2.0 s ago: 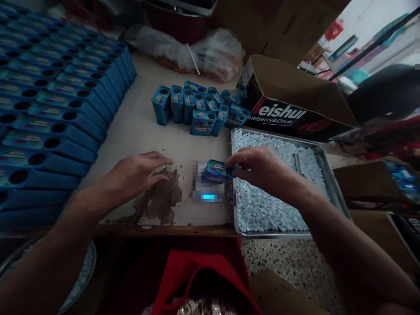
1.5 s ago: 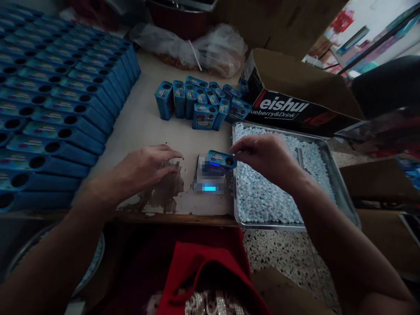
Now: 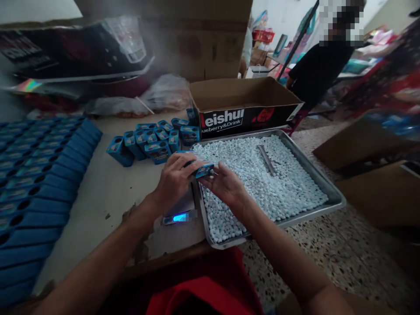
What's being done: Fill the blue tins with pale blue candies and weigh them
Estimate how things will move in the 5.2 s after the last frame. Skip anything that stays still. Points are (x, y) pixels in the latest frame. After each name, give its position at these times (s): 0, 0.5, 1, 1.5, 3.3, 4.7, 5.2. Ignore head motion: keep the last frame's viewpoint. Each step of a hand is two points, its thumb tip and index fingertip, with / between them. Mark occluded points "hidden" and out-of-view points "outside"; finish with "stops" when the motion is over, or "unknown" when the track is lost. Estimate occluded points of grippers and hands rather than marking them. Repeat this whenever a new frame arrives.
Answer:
blue candy tin: (200, 170) (174, 173) (174, 192) (24, 284) stops
left hand: (194, 170)/(205, 164) (178, 178)/(170, 167) (169, 203)/(164, 184) (128, 208)/(128, 196) (17, 298)/(46, 254) (151, 221)/(145, 194) (85, 255)/(93, 242)
right hand: (217, 161)/(210, 164) (213, 173)/(209, 165) (170, 187)/(164, 185) (205, 157)/(206, 148) (218, 166)/(218, 162) unknown

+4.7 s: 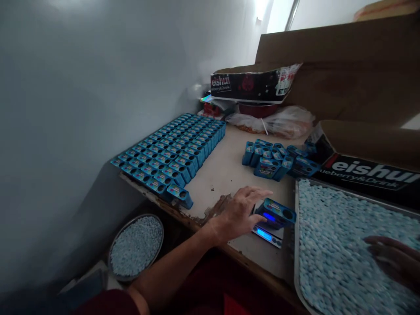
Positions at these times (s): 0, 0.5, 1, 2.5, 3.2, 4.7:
left hand: (265, 219)/(274, 197) (219, 206)/(226, 202) (227, 208)/(234, 204) (253, 208)/(254, 191) (253, 210)/(255, 193) (256, 207)/(256, 192)

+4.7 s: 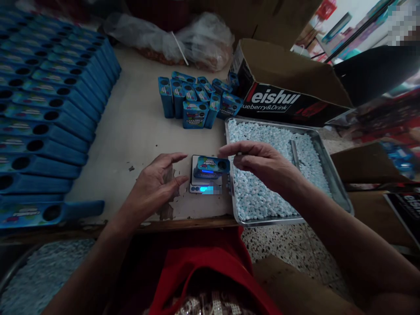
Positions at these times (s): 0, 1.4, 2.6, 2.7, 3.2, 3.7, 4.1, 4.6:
blue candy tin: (213, 167) (213, 168) (74, 193) (77, 195) (53, 204) stops
blue candy tin: (195, 115) (195, 115) (211, 168) stops
left hand: (188, 176)/(186, 155) (213, 174)/(217, 159) (97, 204)/(95, 180) (98, 206)/(95, 180) (108, 219)/(98, 188) (169, 181)/(180, 170) (197, 179)/(187, 148) (203, 175)/(199, 153)
right hand: (237, 162)/(223, 152) (231, 164)/(218, 159) (220, 172)/(219, 171) (220, 174)/(219, 173) (272, 167)/(270, 162) (258, 179)/(255, 173) (259, 168)/(261, 171) (231, 162)/(229, 162)

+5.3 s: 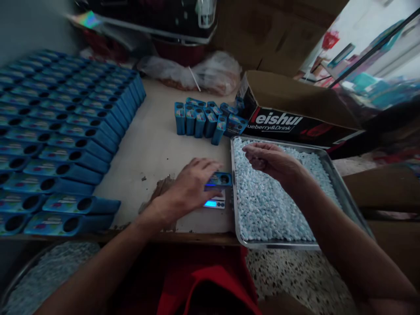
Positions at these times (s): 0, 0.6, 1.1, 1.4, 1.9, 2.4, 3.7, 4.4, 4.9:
blue candy tin: (218, 180) (218, 181) (177, 169) (118, 166) (97, 183) (91, 185) stops
blue candy tin: (219, 129) (219, 129) (217, 173) (212, 197) (117, 221) (117, 221) (117, 221) (284, 183) (334, 168)
left hand: (219, 190)/(222, 168) (217, 187)/(224, 164) (184, 176)/(187, 161) (116, 176)/(123, 157) (68, 194)/(87, 172) (30, 190)/(49, 172) (201, 193)/(200, 173) (245, 171)/(260, 171) (292, 162)/(303, 172)
right hand: (246, 148)/(245, 154) (228, 126)/(226, 124) (227, 169)/(229, 172) (224, 181)/(229, 183) (93, 179)/(107, 184) (45, 193)/(63, 185) (231, 174)/(228, 176) (257, 162)/(255, 167) (273, 161)/(274, 161)

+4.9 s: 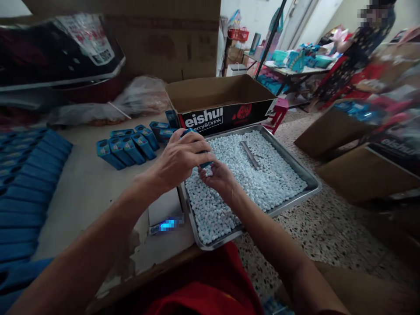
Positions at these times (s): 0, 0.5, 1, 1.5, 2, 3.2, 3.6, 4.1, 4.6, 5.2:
blue candy tin: (199, 156) (183, 163) (151, 202) (157, 200) (157, 200) (157, 200) (157, 200) (157, 200) (155, 199) (23, 215)
left hand: (203, 156)/(218, 159) (183, 168)/(179, 155) (156, 207)/(145, 195) (101, 214)/(93, 204) (111, 212)/(105, 201) (128, 216)/(122, 202) (122, 217)/(118, 205) (126, 215)/(123, 203) (141, 209)/(134, 188) (17, 219)/(25, 201)
right hand: (209, 157)/(208, 156) (208, 156)/(204, 158) (201, 162)/(203, 162) (208, 189)/(207, 189) (200, 181)/(206, 181) (149, 196)/(144, 197) (149, 196)/(145, 197) (150, 196)/(141, 192) (168, 144)/(169, 145) (92, 149)/(101, 150)

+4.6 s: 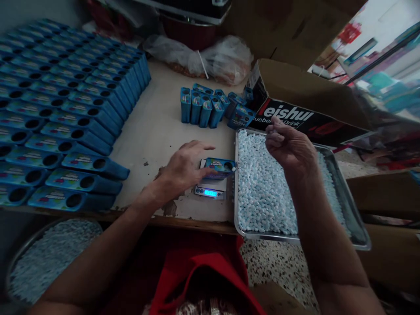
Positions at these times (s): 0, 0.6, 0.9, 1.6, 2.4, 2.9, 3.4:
blue candy tin: (219, 168) (123, 123) (111, 156) (117, 161) (101, 153) stops
blue candy tin: (186, 105) (186, 105) (184, 106) (189, 140) (218, 168) stops
left hand: (215, 171)/(215, 150) (126, 125)/(132, 113) (108, 148)/(122, 152) (128, 158)/(125, 159) (159, 177)/(163, 169) (185, 175)/(188, 167) (215, 177)/(211, 163)
right hand: (271, 127)/(268, 127) (188, 93)/(190, 98) (190, 110)/(186, 98) (178, 145)/(199, 138) (252, 197)/(253, 182) (276, 175)/(271, 178) (260, 182)/(257, 179)

